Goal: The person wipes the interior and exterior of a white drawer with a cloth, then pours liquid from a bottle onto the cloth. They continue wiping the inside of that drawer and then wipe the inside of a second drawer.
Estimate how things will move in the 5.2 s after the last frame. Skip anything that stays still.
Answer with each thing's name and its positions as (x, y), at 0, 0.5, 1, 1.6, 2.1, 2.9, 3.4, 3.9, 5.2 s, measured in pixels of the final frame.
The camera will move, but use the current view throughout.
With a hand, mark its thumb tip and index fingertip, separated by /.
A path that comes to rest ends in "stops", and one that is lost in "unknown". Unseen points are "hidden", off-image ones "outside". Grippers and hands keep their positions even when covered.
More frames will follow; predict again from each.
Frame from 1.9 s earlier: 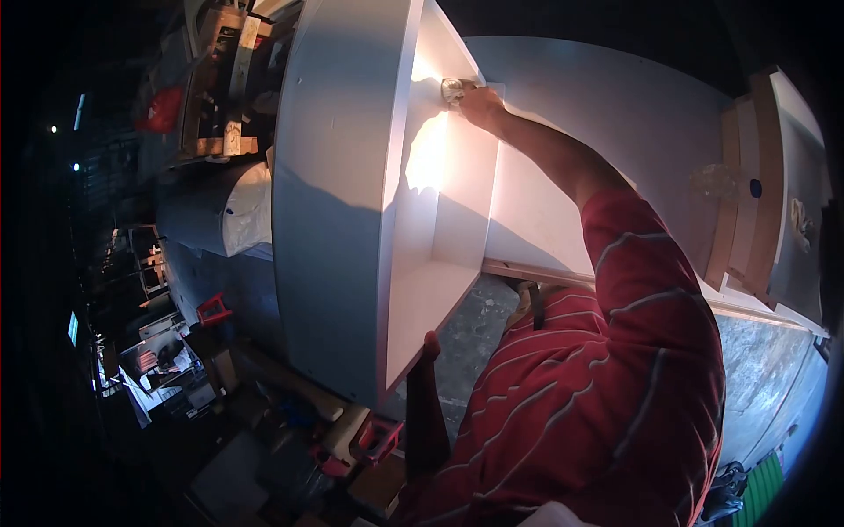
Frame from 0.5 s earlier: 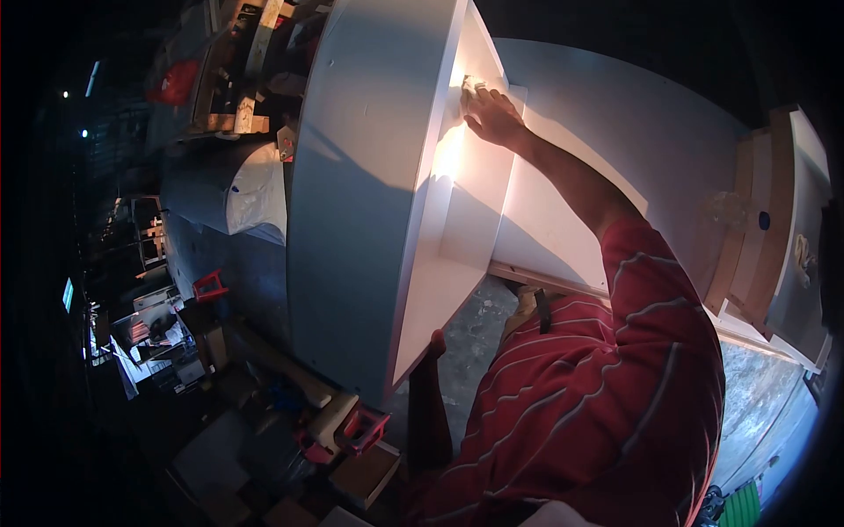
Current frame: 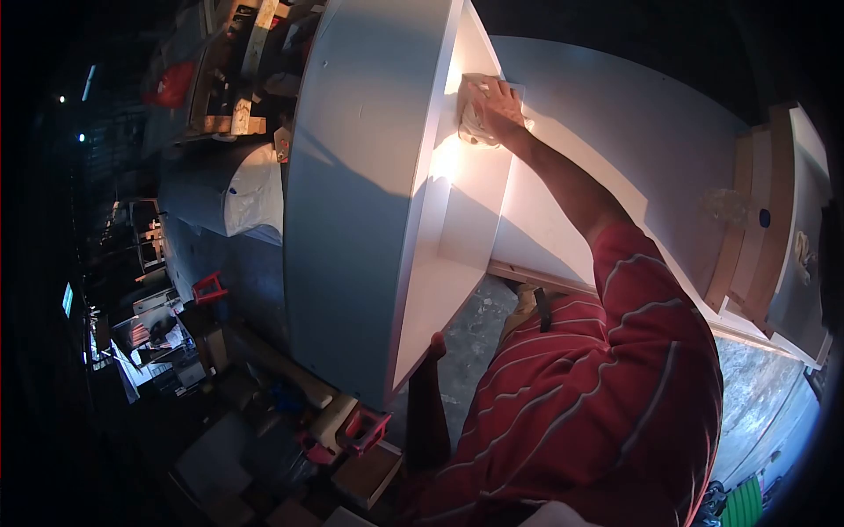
crumpled off-white cloth: (477, 111) (481, 103) (483, 101) (485, 101) (503, 90) (526, 242) (580, 20) (568, 137) (580, 234)
right hand: (476, 99)/(470, 79) (474, 104)/(469, 87) (474, 101)/(475, 89) (471, 104)/(469, 92) (506, 95)/(504, 79) (532, 242)/(516, 233) (574, 39)/(568, 26) (595, 134)/(587, 125) (575, 236)/(578, 224)

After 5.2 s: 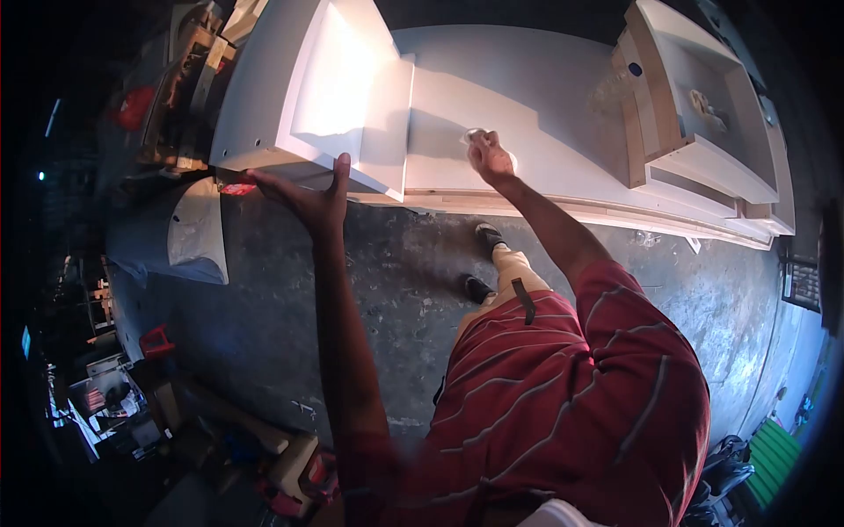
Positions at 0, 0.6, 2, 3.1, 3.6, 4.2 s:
white wooden drawer: (323, 105) (350, 34) (269, 118) (321, 393) (310, 381) (260, 292)
crumpled off-white cloth: (477, 142) (495, 147) (389, 65) (395, 111) (561, 122) (342, 161)
left hand: (344, 154)/(246, 171) (252, 92)/(219, 81) (154, 204)/(114, 225) (304, 490)/(254, 463) (277, 438)/(243, 416) (214, 348)/(185, 314)
right hand: (473, 144)/(474, 135) (506, 136)/(498, 125) (393, 41)/(397, 42) (382, 125)/(379, 118) (550, 125)/(559, 108) (350, 160)/(342, 153)

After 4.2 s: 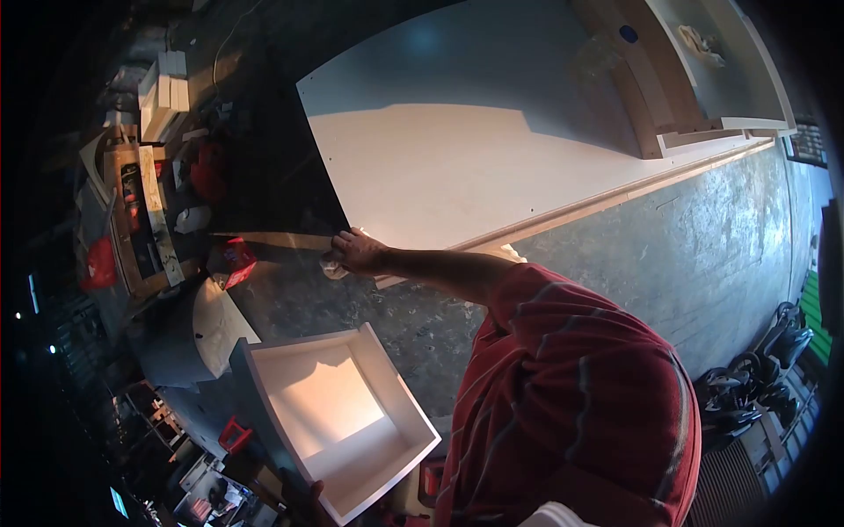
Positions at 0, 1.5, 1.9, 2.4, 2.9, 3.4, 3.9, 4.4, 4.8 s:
white wooden drawer: (332, 415) (220, 245) (374, 138) (437, 129) (438, 130) (461, 118) (444, 119) stops
crumpled off-white cloth: (338, 261) (408, 220) (536, 109) (570, 106) (558, 109) (571, 132) (700, 234) (591, 167) (602, 164)
left hand: (325, 481)/(283, 468) (174, 458)/(130, 399) (264, 257)/(281, 237) (347, 219)/(359, 204) (358, 214)/(362, 210) (430, 210)/(414, 180) (501, 301)/(493, 289) (625, 236)/(614, 224) (646, 229)/(634, 217)
right hand: (346, 256)/(333, 251) (377, 242)/(390, 234) (514, 90)/(527, 86) (546, 72)/(555, 72) (546, 76)/(557, 80) (632, 119)/(625, 126) (737, 234)/(720, 239) (668, 195)/(663, 170) (717, 52)/(705, 31)

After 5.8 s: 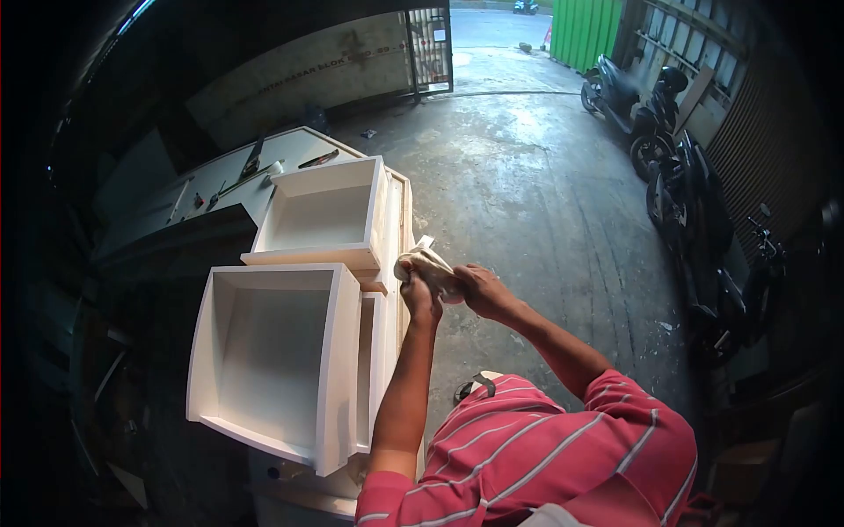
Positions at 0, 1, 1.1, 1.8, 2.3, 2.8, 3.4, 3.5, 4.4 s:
ribbed off-white rag: (429, 273) (480, 290) (493, 297) (587, 294) (673, 319) (699, 328) (700, 318) (695, 316) (574, 431)
left hand: (404, 260)/(417, 256) (462, 298)/(474, 295) (490, 283)/(493, 282) (581, 273)/(580, 276) (663, 318)/(662, 319) unknown
right hand: (452, 281)/(451, 274) (482, 281)/(480, 278) (489, 281)/(489, 278) (624, 269)/(620, 268) (698, 295)/(694, 298) (721, 304)/(719, 305) (716, 294)/(713, 296) (711, 292)/(708, 294) (586, 418)/(579, 408)

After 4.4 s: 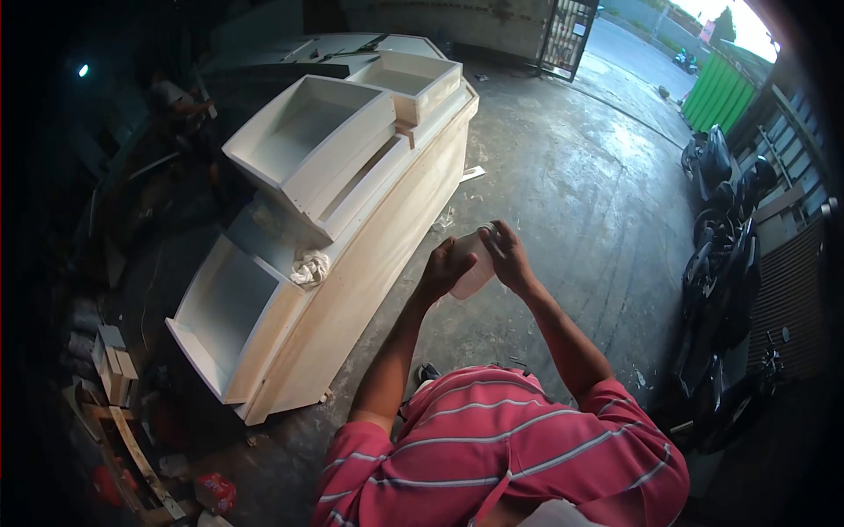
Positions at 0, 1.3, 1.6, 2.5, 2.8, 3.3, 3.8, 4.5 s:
ribbed off-white rag: (472, 263) (182, 290) (174, 371) (334, 498) outside outside (241, 505) (262, 368)
left hand: (473, 251)/(472, 251) (149, 322)/(160, 291) (169, 376)/(163, 370) (339, 520)/outside outside outside outside (268, 435)/(272, 428)
right hand: (481, 230)/(484, 229) (186, 272)/(186, 282) (188, 356)/(198, 368) (303, 492)/(307, 493) (277, 520)/(276, 517) outside/(238, 520) (221, 485)/(214, 488) (245, 332)/(243, 333)

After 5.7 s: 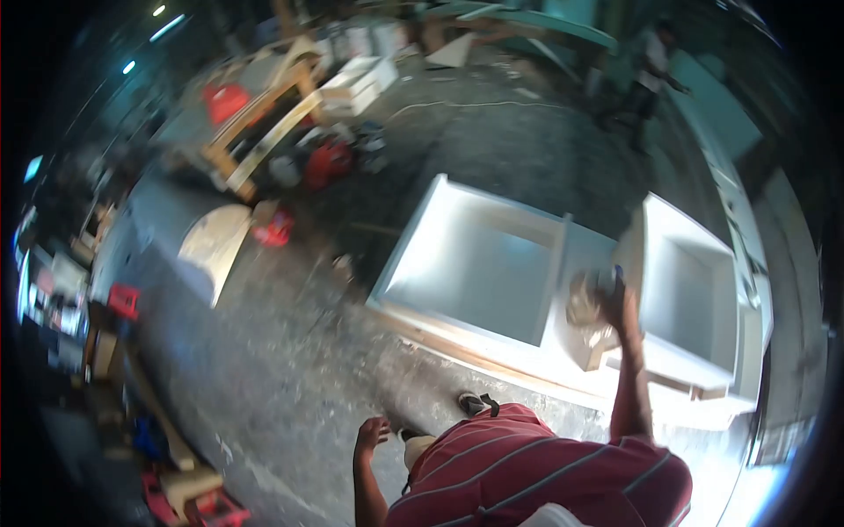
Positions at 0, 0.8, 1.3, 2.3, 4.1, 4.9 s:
crumpled off-white cloth: (585, 306) outside (166, 91) (172, 189) hidden (165, 198)
ribbed off-white rag: (593, 287) outside (183, 70) (181, 195) hidden (172, 200)
left hand: (380, 414)/(384, 416) (144, 229)/(149, 221) (153, 240)/(154, 238) (176, 196)/(183, 194) unknown
right hand: (601, 284)/(611, 266) outside (181, 75)/(184, 61) (176, 191)/(181, 189) unknown

